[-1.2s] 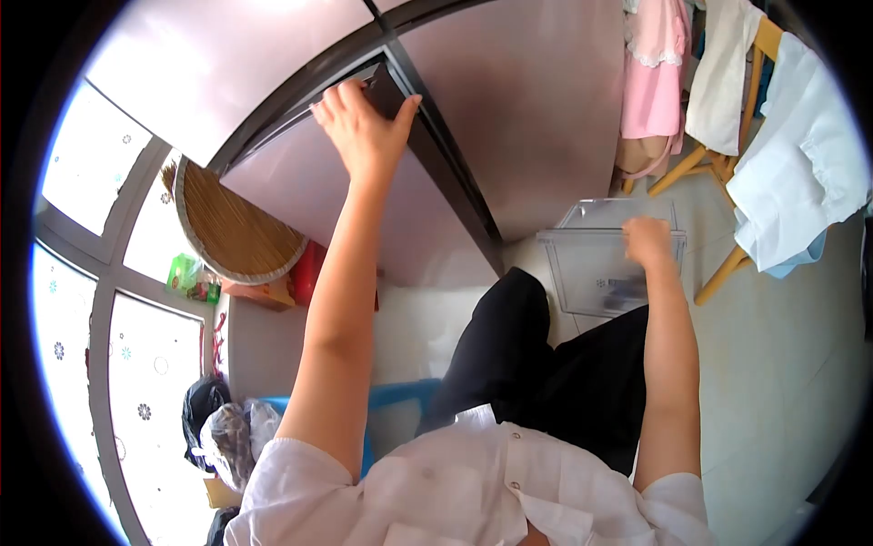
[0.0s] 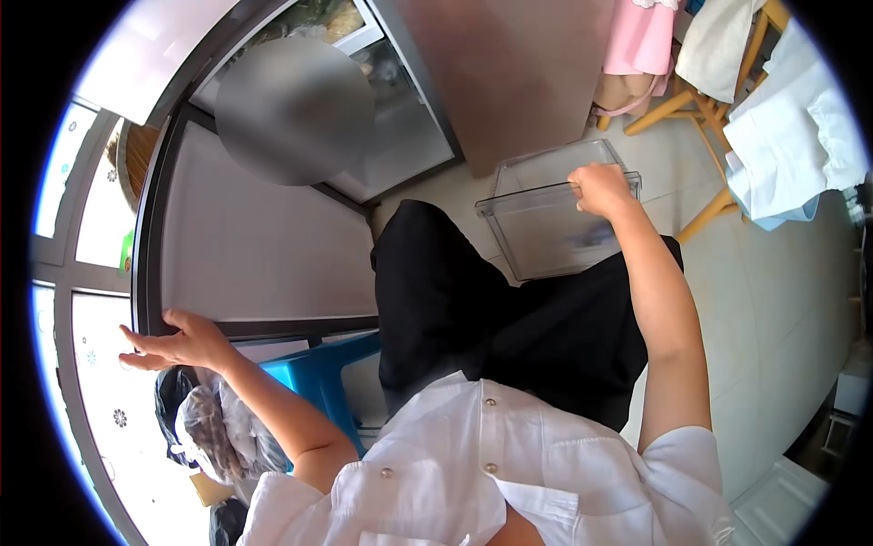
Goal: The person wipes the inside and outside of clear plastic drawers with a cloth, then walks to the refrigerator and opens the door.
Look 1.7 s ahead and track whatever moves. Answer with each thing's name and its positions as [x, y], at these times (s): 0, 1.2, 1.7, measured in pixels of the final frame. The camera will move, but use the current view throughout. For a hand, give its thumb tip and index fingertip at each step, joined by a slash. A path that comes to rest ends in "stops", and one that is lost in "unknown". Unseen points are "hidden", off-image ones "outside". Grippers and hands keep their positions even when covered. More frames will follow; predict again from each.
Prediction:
clear plastic drawer: [557, 212] [599, 168] [639, 228]
left hand: [161, 307]/[120, 324] [439, 264]/[450, 253] [443, 275]/[450, 260]
right hand: [587, 202]/[583, 195] [629, 163]/[633, 155] [669, 230]/[675, 222]

